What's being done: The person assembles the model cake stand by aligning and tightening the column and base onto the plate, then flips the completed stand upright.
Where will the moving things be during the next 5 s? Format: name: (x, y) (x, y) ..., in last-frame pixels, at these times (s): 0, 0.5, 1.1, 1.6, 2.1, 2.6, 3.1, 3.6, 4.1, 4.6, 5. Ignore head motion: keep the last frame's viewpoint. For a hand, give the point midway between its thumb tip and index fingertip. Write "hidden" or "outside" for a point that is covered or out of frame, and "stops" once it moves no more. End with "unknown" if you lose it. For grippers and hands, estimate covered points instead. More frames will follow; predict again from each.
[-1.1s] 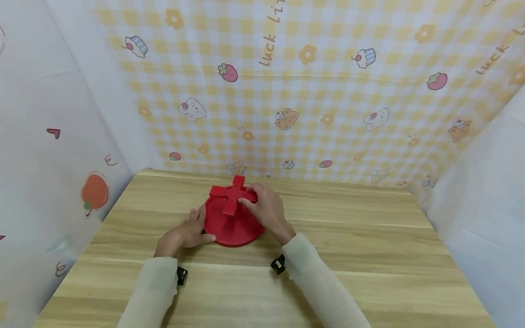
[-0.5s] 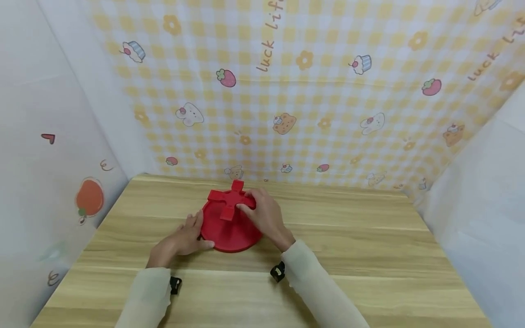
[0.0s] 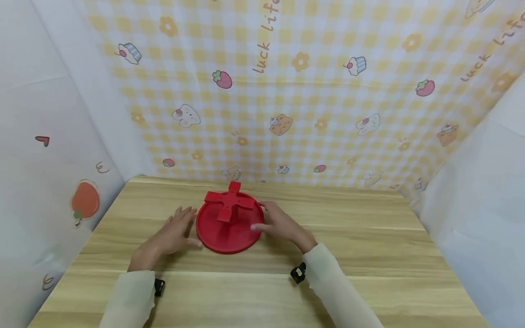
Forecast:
red model cake stand: (229, 222) (229, 223) (229, 223) (232, 222) (240, 223) (248, 222) (251, 214) (252, 203) (253, 197) (252, 192) (253, 188)
left hand: (198, 228) (195, 230) (200, 228) (206, 227) (213, 228) (222, 225) (224, 218) (219, 202) (215, 200) (214, 198) (218, 199)
right hand: (247, 216) (250, 224) (249, 227) (251, 226) (257, 228) (269, 224) (278, 215) (279, 209) (282, 206) (283, 204) (285, 197)

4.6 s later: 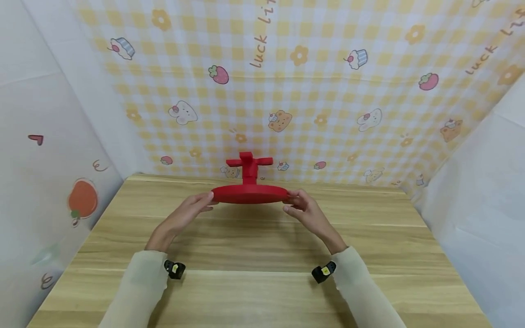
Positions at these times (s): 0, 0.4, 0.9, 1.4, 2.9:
red model cake stand: (250, 190) (252, 186) (258, 188) (259, 190) (264, 201)
left hand: (212, 196) (217, 198) (222, 203) stops
right hand: (282, 202) (285, 195) (289, 193) (291, 193) (295, 200)

